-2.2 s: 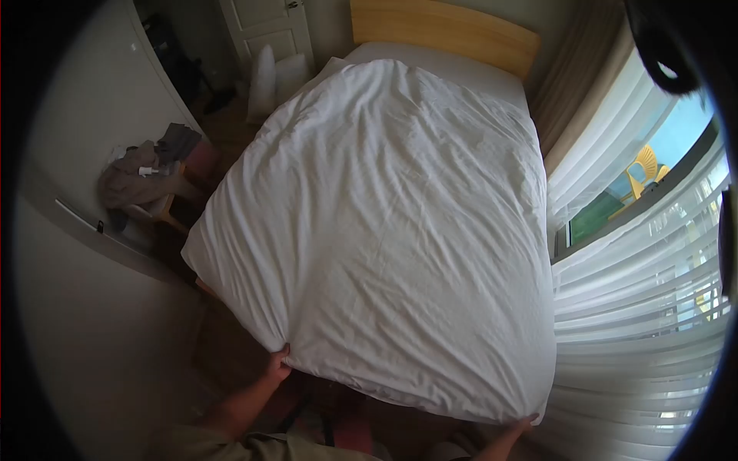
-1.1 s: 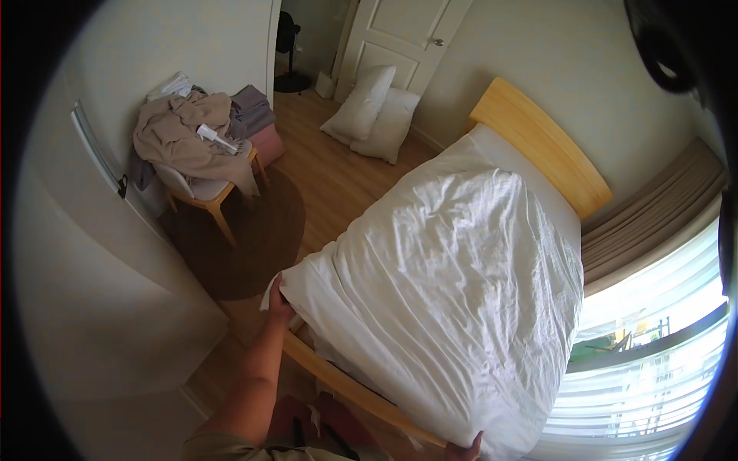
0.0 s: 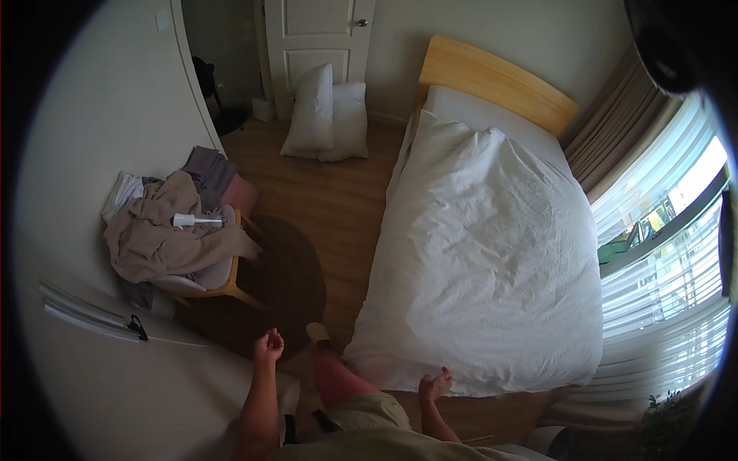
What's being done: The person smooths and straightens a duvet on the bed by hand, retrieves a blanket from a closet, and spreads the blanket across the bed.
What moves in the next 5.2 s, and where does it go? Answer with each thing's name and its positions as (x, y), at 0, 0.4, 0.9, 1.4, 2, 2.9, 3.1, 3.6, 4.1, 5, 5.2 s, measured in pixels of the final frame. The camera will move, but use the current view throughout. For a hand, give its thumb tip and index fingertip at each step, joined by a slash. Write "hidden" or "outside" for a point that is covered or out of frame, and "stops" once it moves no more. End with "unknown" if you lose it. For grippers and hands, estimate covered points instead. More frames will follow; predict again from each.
white duvet: (484, 254) (484, 254) (484, 254) (484, 254) (508, 246) (476, 171) (470, 183) (471, 220) (482, 255) (505, 278) (505, 278)
left hand: (266, 329)/(268, 326) (249, 311)/(250, 315) (300, 152)/(301, 153) (416, 111)/(417, 112) (449, 124)/(449, 128) (411, 54)/(411, 54) (401, 72)/(403, 74) (394, 109)/(398, 105) (444, 176)/(460, 176) (400, 356)/(403, 364) (395, 361)/(402, 363)
right hand: (429, 374)/(445, 366) (392, 271)/(397, 257) (394, 215)/(396, 217) (400, 167)/(401, 167) (414, 181)/(411, 181) (369, 119)/(375, 135) (354, 148)/(352, 165) (340, 190)/(337, 191) (289, 184)/(290, 184) (321, 394)/(320, 395) (319, 434)/(318, 433)

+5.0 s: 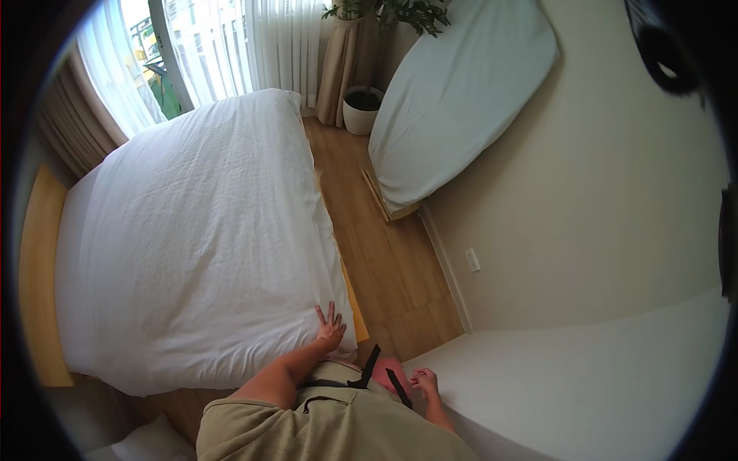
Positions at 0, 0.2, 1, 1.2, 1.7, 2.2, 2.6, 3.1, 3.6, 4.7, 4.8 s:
white duvet: (213, 242) (213, 242) (212, 226) (217, 229) (211, 229) (219, 222) (225, 216) (217, 180) (216, 140) (195, 105) (193, 104)
left hand: (341, 328)/(345, 320) (345, 327)/(342, 319) (322, 336)/(318, 343) (335, 351)/(330, 345) (357, 395)/(342, 394) (426, 389)/(407, 390) (397, 374)/(389, 373) (300, 285)/(286, 291) (271, 133)/(254, 134) (266, 88)/(239, 98) (264, 87)/(236, 98)
right hand: (414, 369)/(413, 368) (445, 345)/(445, 346) (391, 189)/(390, 190) (359, 207)/(359, 213) (282, 106)/(273, 114) (291, 61)/(284, 65) (313, 109)/(311, 110) (374, 137)/(373, 138) (341, 99)/(339, 102) (277, 73)/(278, 74) (270, 65)/(270, 67)

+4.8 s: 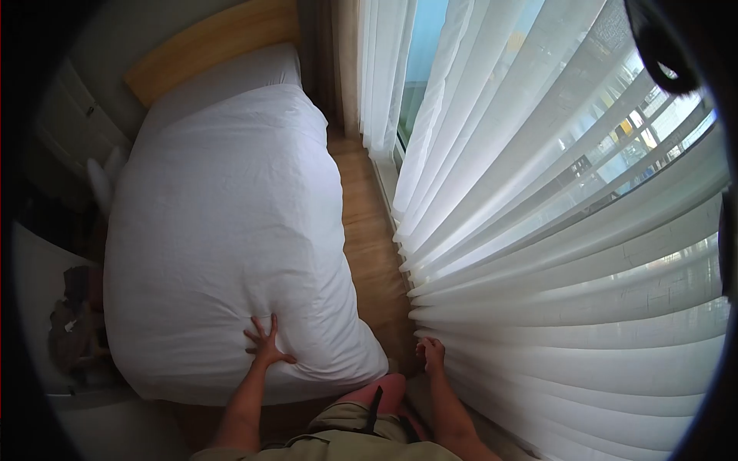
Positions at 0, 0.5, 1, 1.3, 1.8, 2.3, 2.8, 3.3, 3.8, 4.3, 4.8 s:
white duvet: (231, 242) (202, 198) (185, 162) (192, 151) (171, 103) (168, 164) (150, 149) (149, 155) (144, 161) (139, 174) (141, 168)
left hand: (292, 360)/(270, 312) (274, 347)/(254, 302) (261, 229)/(237, 230) (273, 136)/(250, 141) (246, 124)/(229, 119) (182, 116)/(175, 118) (187, 110)/(176, 116) (188, 112)/(178, 117) (185, 113)/(177, 119) stops
right hand: (422, 335)/(421, 335) (392, 221)/(390, 222) (305, 96)/(304, 99) (275, 79)/(276, 74) (251, 45)/(252, 48) (257, 73)/(259, 72) (151, 119)/(155, 123) (153, 119)/(155, 121) (141, 122)/(139, 122) (129, 144)/(128, 143) (131, 130)/(130, 125)

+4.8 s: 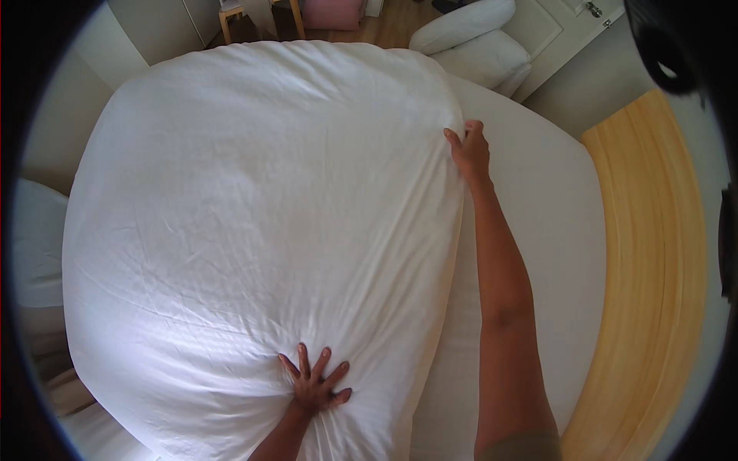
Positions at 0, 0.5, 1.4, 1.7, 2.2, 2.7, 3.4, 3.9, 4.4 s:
white duvet: (259, 230) (256, 317) (204, 335) (173, 358) (240, 226) (240, 226) (102, 283) (100, 311) (157, 344)
left hand: (350, 384)/(347, 362) (350, 390)/(349, 367) outside outside outside (119, 440)/(117, 433) (85, 354)/(82, 347) (67, 373)/(66, 363) (61, 360)/(57, 348)
right hand: (447, 137)/(470, 131) (515, 267)/(515, 264) outside outside outside (181, 438)/(190, 442) (151, 416)/(153, 413) (199, 457)/(203, 445) outside

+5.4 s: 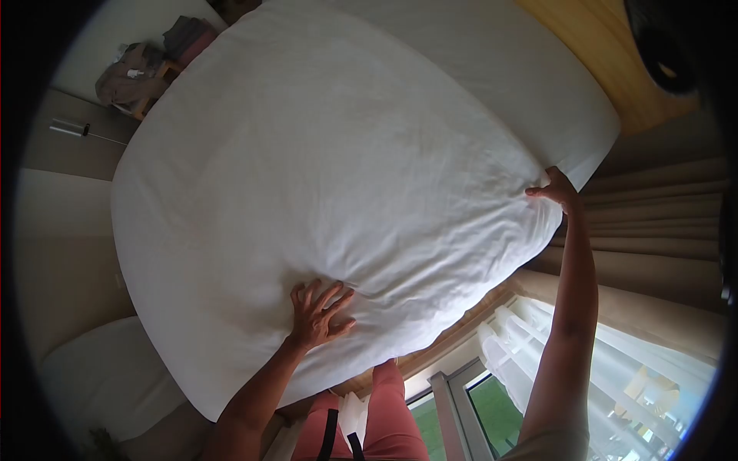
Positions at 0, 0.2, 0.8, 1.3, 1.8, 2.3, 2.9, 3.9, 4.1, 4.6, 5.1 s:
white duvet: (317, 196) (304, 190) (331, 189) (281, 201) (156, 301) (145, 325) (128, 310) (276, 176) stops
left hand: (347, 315)/(349, 289) (336, 240)/(323, 205) unknown
right hand: (527, 188)/(543, 168) (475, 130)/(503, 125) (547, 210)/(545, 209) (560, 200)/(571, 200) (230, 374)/(214, 352) (176, 402)/(165, 389) (176, 397)/(170, 384) (99, 266)/(97, 259) (115, 253)/(114, 246) (94, 184)/(97, 181) (108, 178)/(110, 171)

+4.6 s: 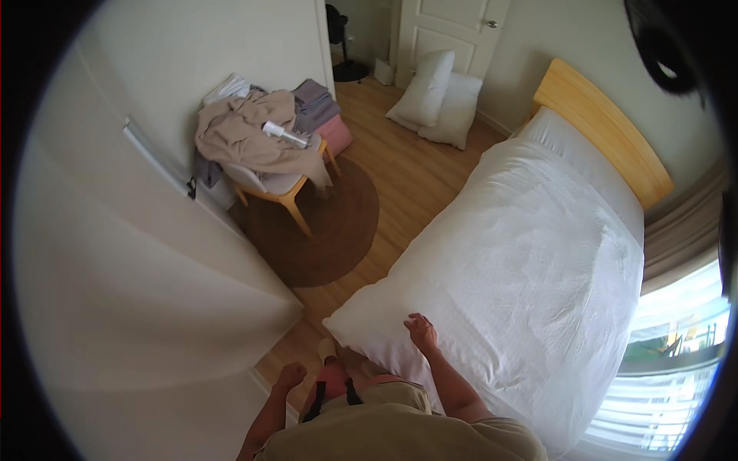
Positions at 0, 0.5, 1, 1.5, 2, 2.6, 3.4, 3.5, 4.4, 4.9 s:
white duvet: (513, 288) (513, 288) (513, 288) (513, 288) (513, 288) (568, 151) (559, 128) (565, 116) (569, 207) (566, 220)
left hand: (305, 367)/(303, 366) (319, 253)/(318, 252) (371, 167)/(369, 169) (452, 110)/(451, 112) (506, 127)/(511, 128) (532, 92)/(533, 96) (574, 143)/(572, 149) (578, 112)/(577, 119) (606, 195)/(601, 200) (597, 200)/(598, 199)
right hand: (407, 319)/(412, 314) (399, 307)/(414, 297) (405, 266)/(405, 275) (447, 192)/(446, 196) (472, 153)/(470, 155) (493, 123)/(492, 127) (494, 82)/(496, 94) (490, 85)/(490, 96) (475, 149)/(471, 152) (462, 149)/(456, 148)

